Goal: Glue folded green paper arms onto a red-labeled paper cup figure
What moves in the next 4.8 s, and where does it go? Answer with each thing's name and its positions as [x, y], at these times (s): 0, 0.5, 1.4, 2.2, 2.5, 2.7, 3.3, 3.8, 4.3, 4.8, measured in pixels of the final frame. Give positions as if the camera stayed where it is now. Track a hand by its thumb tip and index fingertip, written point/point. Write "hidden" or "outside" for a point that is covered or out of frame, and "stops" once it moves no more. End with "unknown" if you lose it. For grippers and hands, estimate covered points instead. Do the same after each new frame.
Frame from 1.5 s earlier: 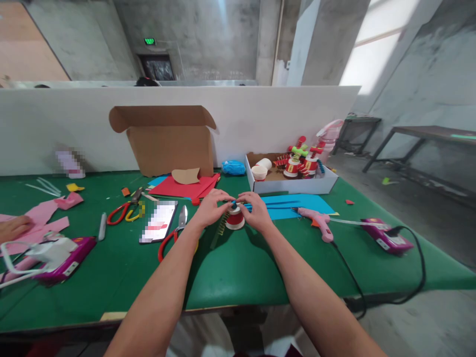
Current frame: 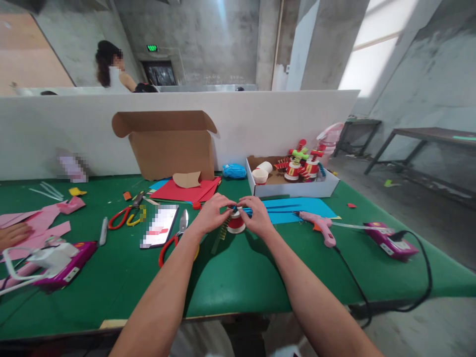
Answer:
left hand: [234, 208]/[238, 206] [234, 207]/[237, 204] [233, 207]/[237, 204] [229, 203]/[234, 202] [228, 205]/[234, 205] stops

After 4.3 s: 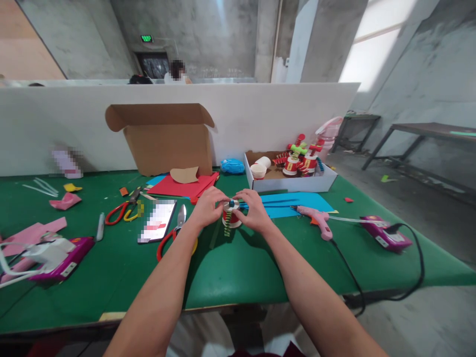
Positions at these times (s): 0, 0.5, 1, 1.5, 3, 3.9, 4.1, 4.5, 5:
pink hot glue gun: [316, 217] [316, 217] [316, 217] [316, 217] [283, 209] [258, 207] stops
right hand: [234, 210]/[232, 200] [234, 210]/[231, 201] [240, 205]/[239, 198] [320, 225]/[331, 228] [278, 218]/[278, 218] [255, 218]/[255, 202] stops

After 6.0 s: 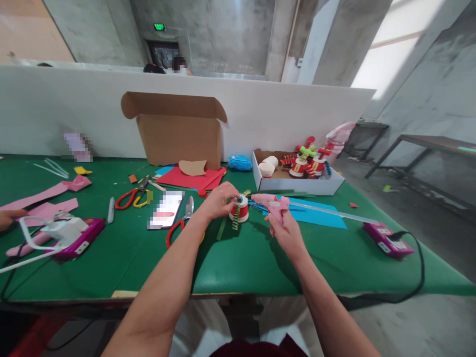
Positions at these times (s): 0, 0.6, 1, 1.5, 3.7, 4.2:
pink hot glue gun: [272, 204] [273, 205] [273, 205] [273, 205] [273, 207] [303, 220]
right hand: [267, 213]/[267, 209] [268, 215]/[268, 212] [269, 215]/[268, 211] [269, 215]/[269, 213] [270, 216]/[270, 213] [297, 226]/[300, 230]

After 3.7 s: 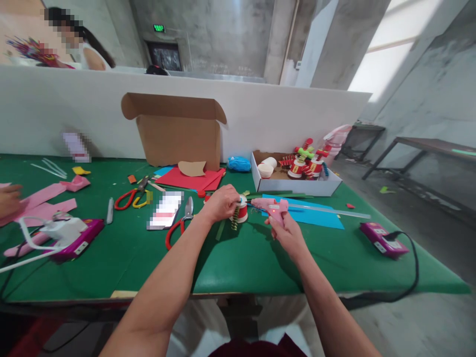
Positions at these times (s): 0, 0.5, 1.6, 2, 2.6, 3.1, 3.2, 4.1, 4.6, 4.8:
pink hot glue gun: [272, 207] [302, 220] [314, 234] [314, 234] [314, 234] [313, 232] [312, 231] [307, 220] stops
blue paper sheet: [307, 212] [307, 212] [307, 212] [302, 211] [295, 197] [300, 199] stops
right hand: [269, 216]/[269, 213] [296, 226]/[299, 230] [306, 202]/[303, 201] [297, 204]/[297, 203] [304, 188]/[298, 182] [316, 244]/[321, 242] [315, 240]/[316, 237] [250, 188]/[244, 191] [241, 193]/[238, 194] [240, 196]/[237, 196]

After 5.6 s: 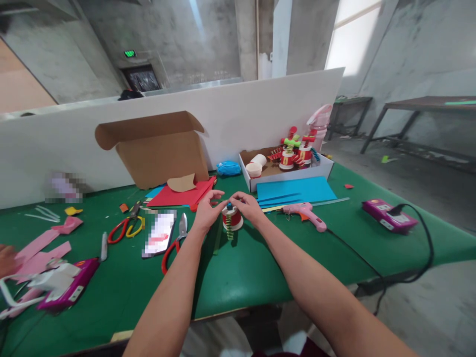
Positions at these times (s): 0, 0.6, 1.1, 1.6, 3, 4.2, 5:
left hand: [228, 201]/[224, 194] [227, 201]/[224, 193] [225, 198]/[222, 191] [214, 191]/[214, 188] [209, 186]/[211, 203] [218, 192]/[218, 203] [226, 196]/[223, 191]
right hand: [230, 200]/[230, 203] [230, 205]/[229, 203] [230, 205]/[229, 203] [230, 205]/[229, 203] [237, 189]/[238, 198] [233, 191]/[237, 199] [232, 197]/[238, 196]

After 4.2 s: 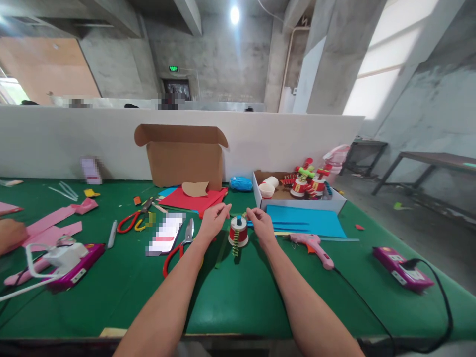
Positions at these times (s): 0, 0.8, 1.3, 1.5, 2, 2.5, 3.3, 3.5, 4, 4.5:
left hand: [232, 206]/[229, 217] [236, 211]/[234, 205] [238, 220]/[236, 208] [238, 222]/[237, 208] [237, 224]/[239, 211] stops
right hand: [245, 208]/[248, 217] [242, 213]/[247, 213] [240, 221]/[246, 214] stops

